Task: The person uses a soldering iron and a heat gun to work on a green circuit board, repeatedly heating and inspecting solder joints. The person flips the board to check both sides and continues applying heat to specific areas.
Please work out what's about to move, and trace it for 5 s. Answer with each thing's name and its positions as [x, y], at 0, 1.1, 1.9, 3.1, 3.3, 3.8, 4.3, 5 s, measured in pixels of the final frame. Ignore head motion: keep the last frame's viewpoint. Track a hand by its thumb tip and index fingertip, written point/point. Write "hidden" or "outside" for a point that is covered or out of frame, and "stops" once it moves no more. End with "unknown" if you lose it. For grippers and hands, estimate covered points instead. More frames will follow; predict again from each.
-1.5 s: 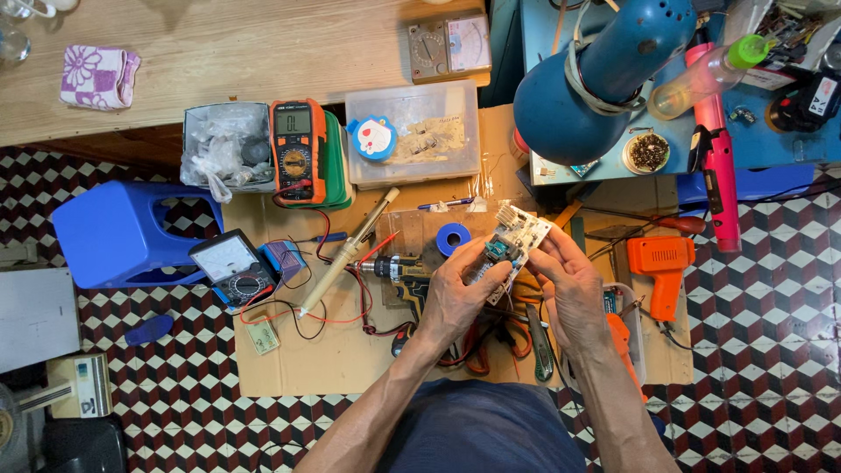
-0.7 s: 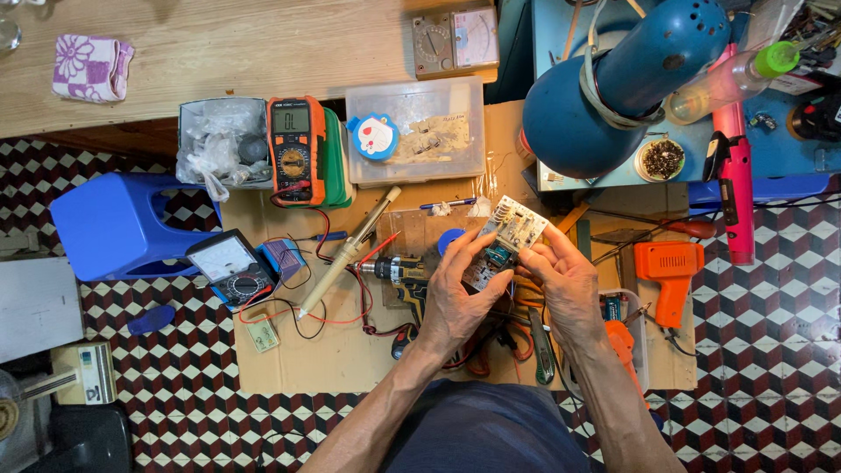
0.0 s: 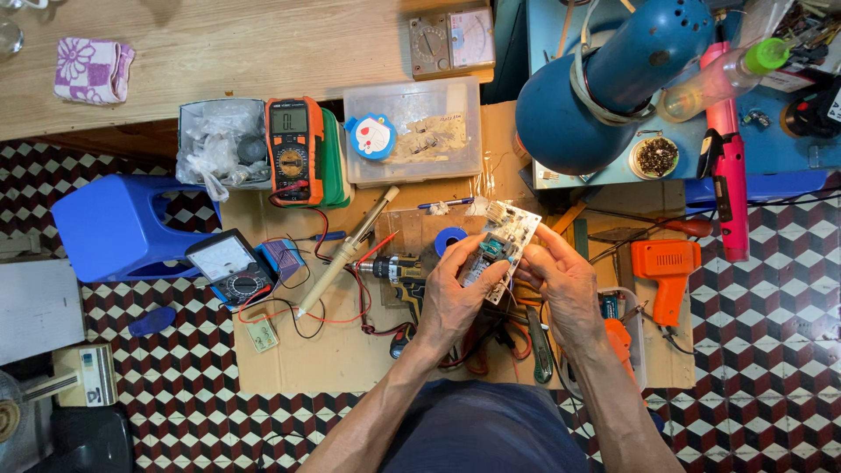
green and white circuit board: [499, 250] [525, 293] [520, 333] [535, 327] [530, 313] [524, 269] [521, 254] [506, 253]
left hand: [504, 268]/[487, 236] [490, 308]/[505, 283] [471, 354]/[486, 337] [491, 323]/[509, 312] [496, 307]/[505, 290] [490, 265]/[502, 250] [491, 254]/[502, 247] [481, 256]/[490, 242]
right hand: [531, 246]/[524, 222] [563, 267]/[522, 251] [568, 302]/[525, 286] [577, 353]/[569, 352] [573, 341]/[566, 341] [562, 298]/[555, 298] [554, 279]/[545, 278] [663, 320]/[655, 306]

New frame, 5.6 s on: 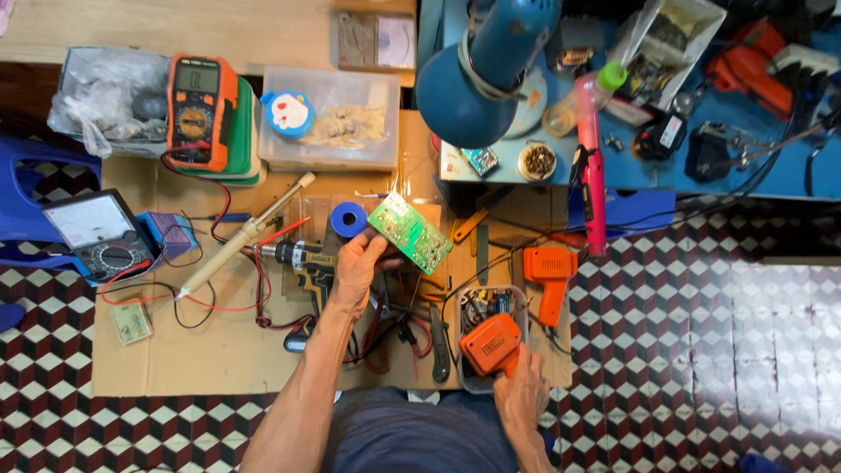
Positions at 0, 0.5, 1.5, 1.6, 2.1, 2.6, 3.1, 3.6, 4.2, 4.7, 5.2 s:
dark orange soldering gun: [493, 346] [596, 252] [583, 233] [582, 234] [580, 234] [540, 270] [487, 280] [487, 282] [478, 282] stops
right hand: [507, 378]/[522, 345] [547, 258]/[556, 257] [543, 236]/[559, 231] [543, 236]/[554, 234] [543, 239]/[558, 235] [496, 279]/[501, 271] [441, 296]/[447, 300] [443, 300]/[450, 303] [438, 303]/[442, 306] [434, 301]/[441, 301] [438, 301]/[441, 292]

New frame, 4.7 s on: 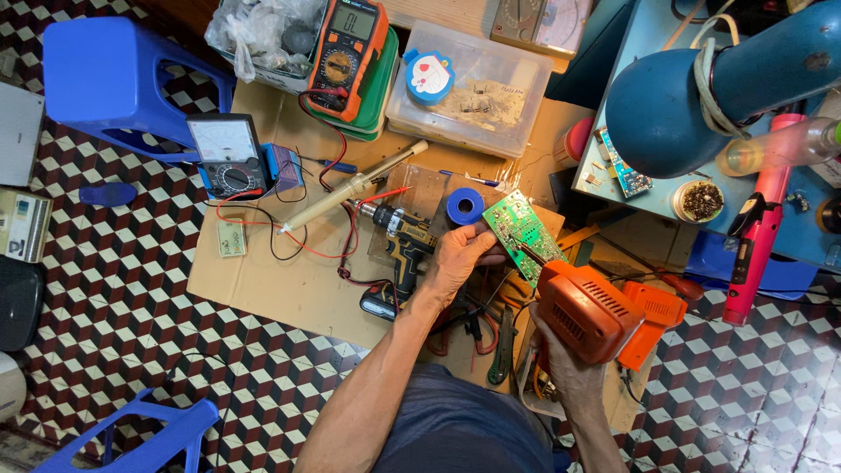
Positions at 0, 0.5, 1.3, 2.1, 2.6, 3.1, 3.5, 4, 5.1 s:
dark orange soldering gun: [586, 313] [586, 309] [584, 316] [584, 311] [585, 311] [586, 309] [590, 303] [578, 294] [592, 308]
left hand: [491, 233]/[504, 228] [491, 233]/[502, 228] [491, 233]/[502, 227] [490, 233]/[502, 226] [491, 233]/[503, 226] [492, 234]/[503, 226] [490, 232]/[497, 233] [490, 232]/[497, 234] [493, 234]/[488, 236]

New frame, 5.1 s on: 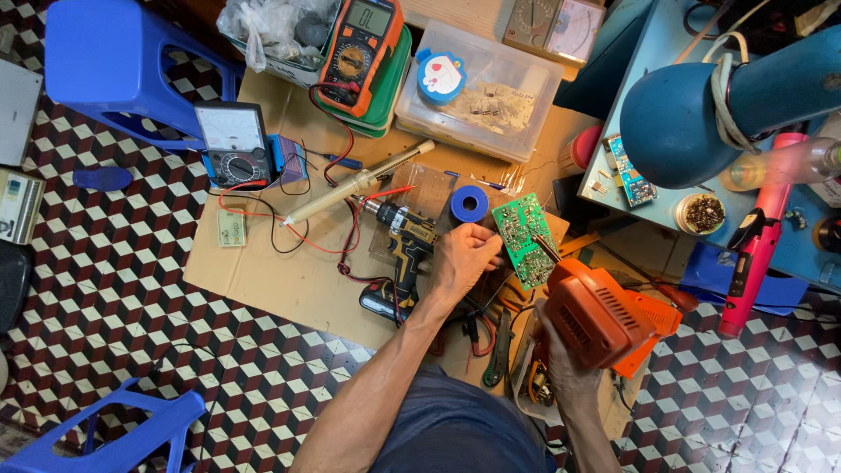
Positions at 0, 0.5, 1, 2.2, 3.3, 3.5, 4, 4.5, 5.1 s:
green and white circuit board: [527, 240] [529, 245] [529, 245] [529, 245] [529, 240] [531, 238] [543, 235] [557, 279] [550, 283]
dark orange soldering gun: [594, 314] [627, 350] [630, 374] [622, 395] [621, 373] [626, 377] [633, 382] [652, 389] [647, 387]
left hand: [499, 237]/[493, 238] [475, 238]/[481, 236] [474, 217]/[471, 216] [619, 181]/[628, 167] [514, 240]/[511, 236] [515, 239]/[512, 238] [526, 249]/[520, 240] [527, 294]/[538, 285] [521, 298]/[532, 292]
right hand: [539, 317]/[541, 312] [569, 342]/[571, 334] [599, 349]/[610, 338] [575, 378]/[580, 372] [567, 362]/[572, 348] [570, 363]/[574, 347] [578, 363]/[583, 351] [593, 365]/[604, 352] [589, 363]/[594, 352]

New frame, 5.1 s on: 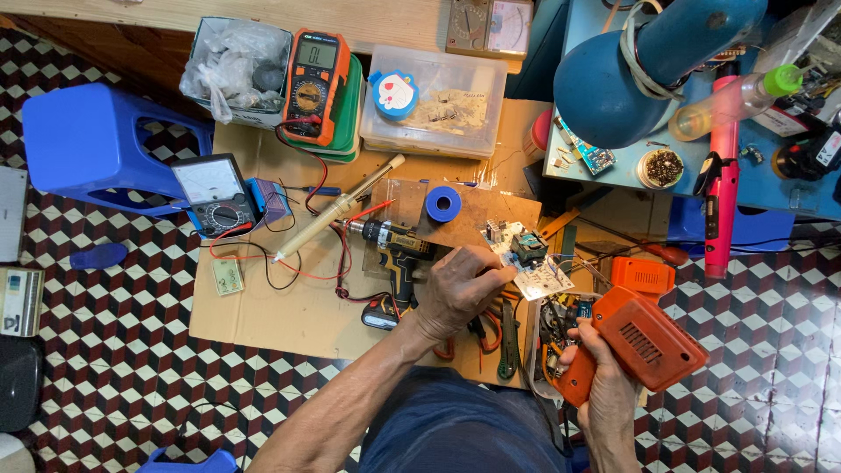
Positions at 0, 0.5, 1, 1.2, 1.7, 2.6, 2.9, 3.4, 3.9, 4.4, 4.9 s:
green and white circuit board: [528, 259] [529, 252] [528, 252] [528, 254] [532, 243] [503, 225] stops
dark orange soldering gun: [644, 340] [643, 337] [642, 335] [641, 338] [639, 340] [586, 298] [583, 295] [576, 297] [583, 297] [595, 316] [606, 341]
left hand: [504, 279]/[512, 270] [507, 275]/[510, 264] [500, 278]/[510, 269] [501, 285]/[513, 272] [506, 258]/[505, 247] [477, 226]/[479, 222] [475, 228]/[476, 224] [477, 228]/[477, 227] [478, 233]/[480, 240] [480, 236]/[482, 238] [482, 233]/[485, 233]
right hand: [585, 330]/[589, 319] [585, 327]/[589, 318] [585, 326]/[591, 316] [585, 329]/[587, 319] [582, 332]/[585, 323] [532, 306]/[533, 295] [531, 304]/[535, 293] [528, 308]/[529, 299] [531, 307]/[535, 292] [543, 322]/[544, 313] [553, 348]/[557, 334]

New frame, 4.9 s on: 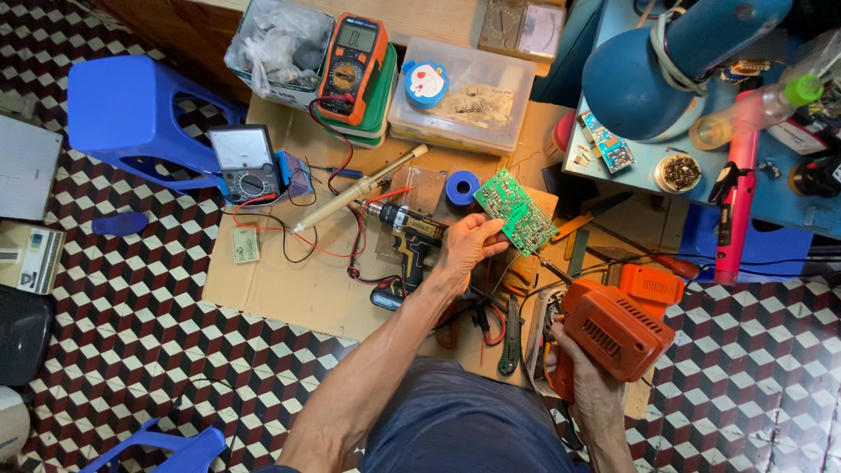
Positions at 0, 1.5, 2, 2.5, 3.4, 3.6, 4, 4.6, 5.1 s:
green and white circuit board: [515, 213] [514, 213] [516, 212] [515, 212] [543, 205] [536, 200] [527, 208] [526, 212] [543, 213]
dark orange soldering gun: [612, 330] [591, 370] [590, 363] [613, 311] [640, 309] [638, 311] [617, 308] [605, 308] [611, 314]
left hand: [499, 218]/[502, 220] [503, 217]/[505, 221] [502, 215]/[506, 218] [486, 227]/[489, 230] [536, 232]/[548, 165] [515, 225]/[517, 156] [495, 235]/[497, 176] [496, 216]/[490, 196] [511, 215]/[507, 199]
right hand: [559, 333]/[564, 322] [566, 354]/[572, 353] [538, 340]/[549, 332] [561, 294]/[565, 287] [585, 295]/[590, 286] [580, 297]/[586, 287] [564, 300]/[571, 290] [552, 300]/[558, 291] [557, 308]/[562, 296]

